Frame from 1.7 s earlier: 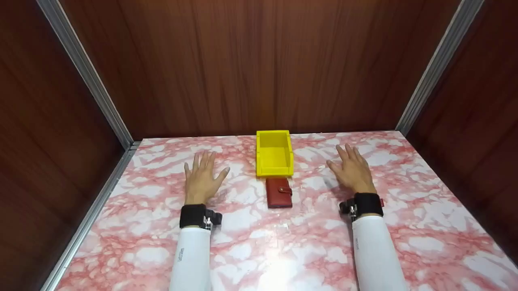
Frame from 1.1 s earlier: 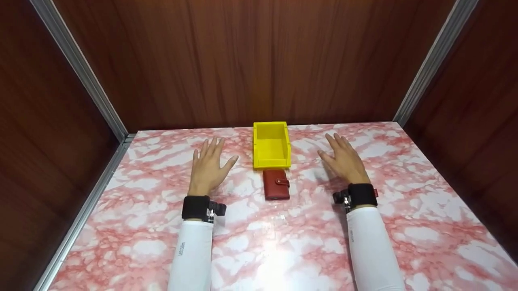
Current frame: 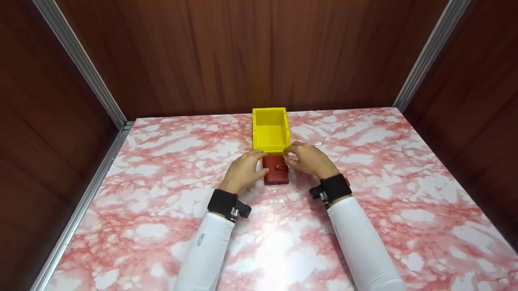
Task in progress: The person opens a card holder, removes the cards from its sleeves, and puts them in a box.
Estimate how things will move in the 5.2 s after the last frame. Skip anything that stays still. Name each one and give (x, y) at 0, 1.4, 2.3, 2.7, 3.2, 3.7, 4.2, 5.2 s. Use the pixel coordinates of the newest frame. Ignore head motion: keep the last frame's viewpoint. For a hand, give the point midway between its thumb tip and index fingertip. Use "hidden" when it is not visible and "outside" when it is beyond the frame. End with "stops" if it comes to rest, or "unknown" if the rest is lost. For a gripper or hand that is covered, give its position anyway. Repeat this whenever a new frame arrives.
red card holder: (275, 170) (275, 170) (275, 180) (276, 191) stops
left hand: (271, 159) (277, 175) (274, 184) (275, 193) (269, 187) (268, 190) (268, 194) (266, 188)
right hand: (288, 153) (281, 166) (285, 176) (287, 186) (286, 188) (285, 190) (285, 191) (282, 178)

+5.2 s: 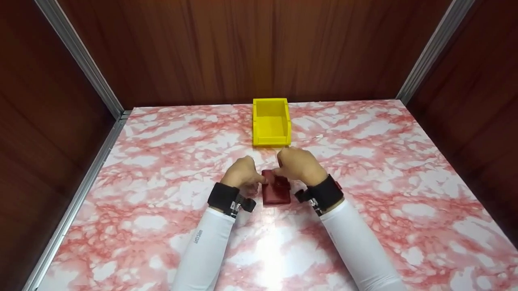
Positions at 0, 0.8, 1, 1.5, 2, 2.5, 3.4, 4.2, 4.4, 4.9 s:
right hand: (282, 170) (282, 182) (279, 184) (279, 183) (280, 184) (282, 183) (285, 182) (299, 180) (302, 181) (307, 182)

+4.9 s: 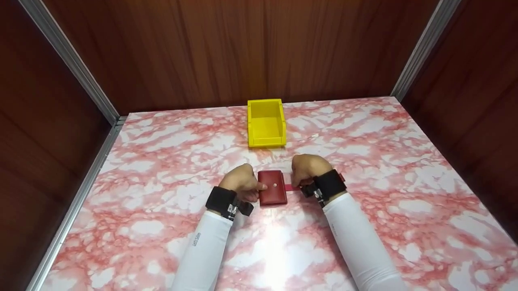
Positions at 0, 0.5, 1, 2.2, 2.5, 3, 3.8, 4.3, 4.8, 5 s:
red card holder: (272, 188) (272, 187) (282, 187) (283, 189) (281, 187) (263, 188) stops
left hand: (266, 187) (265, 177) (286, 182) (288, 180) (285, 180) (252, 175) (243, 182) (246, 180) (248, 187) (248, 187)

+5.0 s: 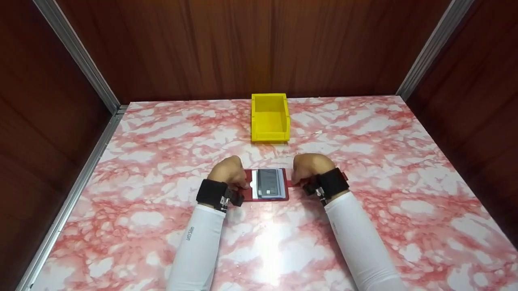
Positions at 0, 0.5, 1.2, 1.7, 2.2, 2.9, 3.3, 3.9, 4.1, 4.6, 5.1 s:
right hand: (304, 180) (304, 180) (303, 181) (293, 177) (284, 179) (281, 180) stops

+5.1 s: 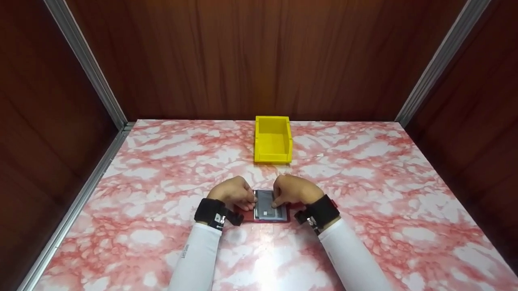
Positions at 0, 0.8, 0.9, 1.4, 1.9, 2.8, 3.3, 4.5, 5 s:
black card: (265, 204) (265, 204) (263, 204) (260, 203) (259, 203) (257, 203) (253, 201) (238, 189) (239, 171)
left hand: (259, 199) (260, 199) (260, 198) (258, 198) (258, 197) (256, 196) (252, 195) (240, 181) (242, 159)

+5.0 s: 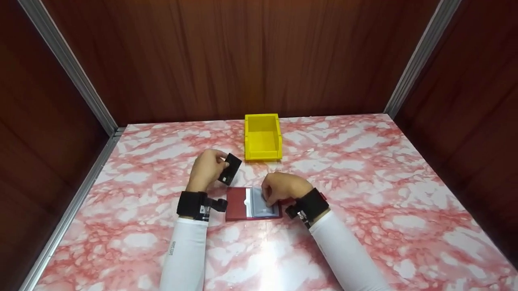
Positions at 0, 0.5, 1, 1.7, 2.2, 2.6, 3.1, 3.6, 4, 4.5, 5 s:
black card: (230, 170) (246, 144) (257, 140) (266, 141) (267, 148) stops
left hand: (232, 158) (247, 136) (262, 131) (272, 132) (271, 140) (269, 136) (244, 174) (241, 197) stops
right hand: (272, 202) (272, 202) (277, 201) (289, 200) (291, 198) (290, 198) (278, 188) (273, 200) (269, 200) (262, 199) (254, 202)

